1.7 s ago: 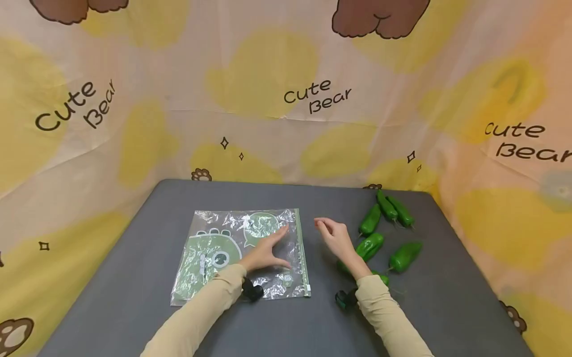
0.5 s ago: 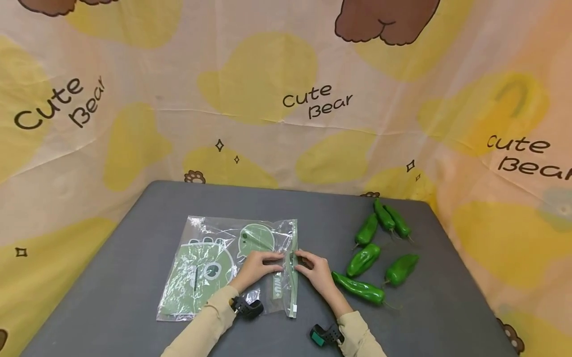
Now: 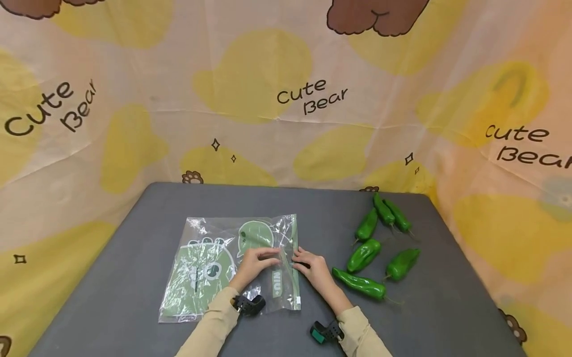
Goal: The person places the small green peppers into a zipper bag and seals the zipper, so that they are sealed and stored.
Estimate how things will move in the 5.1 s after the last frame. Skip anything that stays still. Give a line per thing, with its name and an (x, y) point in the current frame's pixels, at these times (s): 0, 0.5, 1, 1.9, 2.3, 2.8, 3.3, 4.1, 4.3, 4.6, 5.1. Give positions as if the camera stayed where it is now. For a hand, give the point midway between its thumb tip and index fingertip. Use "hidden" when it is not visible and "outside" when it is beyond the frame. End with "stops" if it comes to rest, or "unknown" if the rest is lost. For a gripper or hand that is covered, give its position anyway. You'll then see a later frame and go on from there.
long green pepper: (361, 285) (361, 285) (361, 285) (361, 285) (361, 285) (361, 285) (361, 285) (358, 284) (358, 283) (355, 279) (344, 264)
left hand: (276, 257) (267, 252) (264, 250) (247, 249) (247, 253) (250, 260) stops
right hand: (288, 262) (290, 260) (294, 257) (300, 253) (302, 248) (305, 245) (328, 253) (359, 284) (358, 284) (353, 280) (344, 265)

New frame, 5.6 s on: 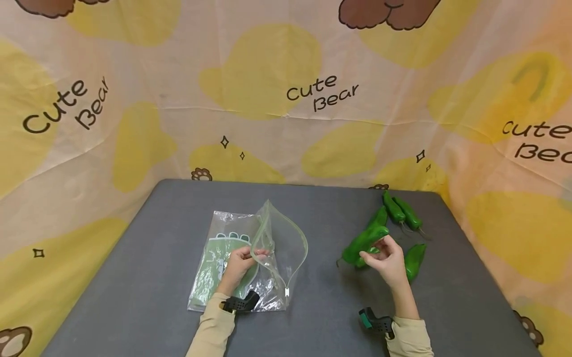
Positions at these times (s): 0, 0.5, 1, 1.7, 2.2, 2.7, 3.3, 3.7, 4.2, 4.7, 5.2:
clear zipper bag with green print: (248, 258) (248, 258) (247, 257) (244, 255) (244, 255) (245, 253) (248, 253) (250, 253) (251, 252) (252, 252) (252, 247)
long green pepper: (364, 244) (352, 237) (311, 245) (303, 254) (301, 255) (298, 257) (294, 261) (289, 266) (284, 269) (282, 268) (279, 261)
left hand: (261, 255) (261, 254) (261, 254) (260, 251) (261, 249) (261, 247) (261, 248) (260, 247) (259, 246) (258, 246) (247, 241)
right hand: (361, 249) (348, 243) (310, 248) (303, 253) (305, 250) (306, 249) (305, 252) (303, 257) (301, 258) (301, 256) (318, 242)

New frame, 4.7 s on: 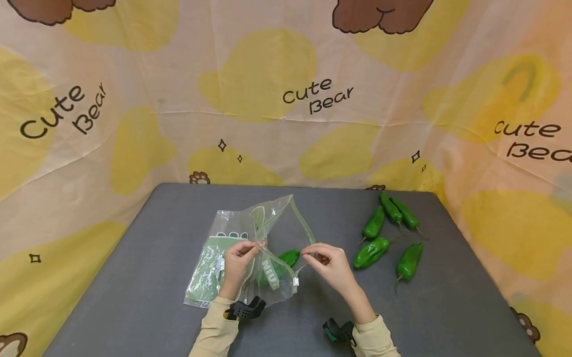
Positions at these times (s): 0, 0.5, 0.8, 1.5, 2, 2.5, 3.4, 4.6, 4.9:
long green pepper: (280, 268) (277, 261) stops
plump green pepper: (371, 253) (371, 253) (371, 253) (367, 255) (365, 253) (364, 252) (369, 244) (358, 241) (357, 240)
left hand: (256, 247) (245, 242) stops
right hand: (299, 257) (316, 243) (331, 237) (365, 244) (368, 249) (362, 251) (364, 246) (357, 249) (357, 249)

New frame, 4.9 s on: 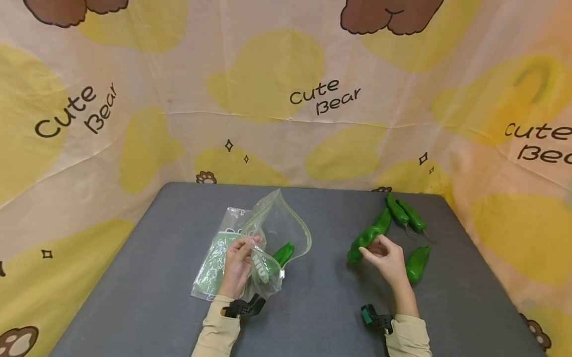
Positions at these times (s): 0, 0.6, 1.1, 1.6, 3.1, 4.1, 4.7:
plump green pepper: (364, 242) (359, 235) (360, 228) (334, 229) (306, 233) (298, 240) (294, 243)
right hand: (362, 250) (362, 240) (366, 234) (342, 230) (313, 231) (311, 231) (308, 234)

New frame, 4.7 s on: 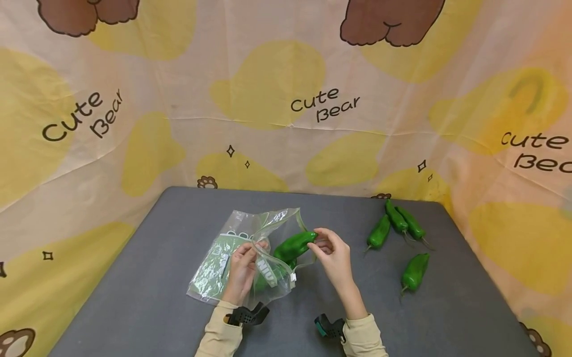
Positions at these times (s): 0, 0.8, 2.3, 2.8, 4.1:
plump green pepper: (293, 247) (287, 251) (278, 252) (278, 254) (275, 260)
right hand: (308, 239) (303, 245) (294, 251) (292, 251) (309, 246)

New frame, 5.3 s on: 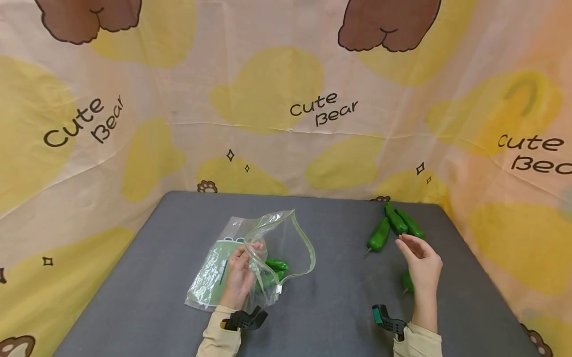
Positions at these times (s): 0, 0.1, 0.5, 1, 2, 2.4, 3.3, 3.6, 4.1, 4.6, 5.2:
short green pepper: (408, 280) (408, 280) (408, 280) (408, 280) (413, 273) (414, 269) (411, 259) (407, 259) (397, 256) (382, 251) (368, 249)
right hand: (400, 241) (400, 241) (415, 246) (430, 261) (415, 276) (416, 274) (410, 264) (406, 264) (395, 260) (382, 260) (369, 257)

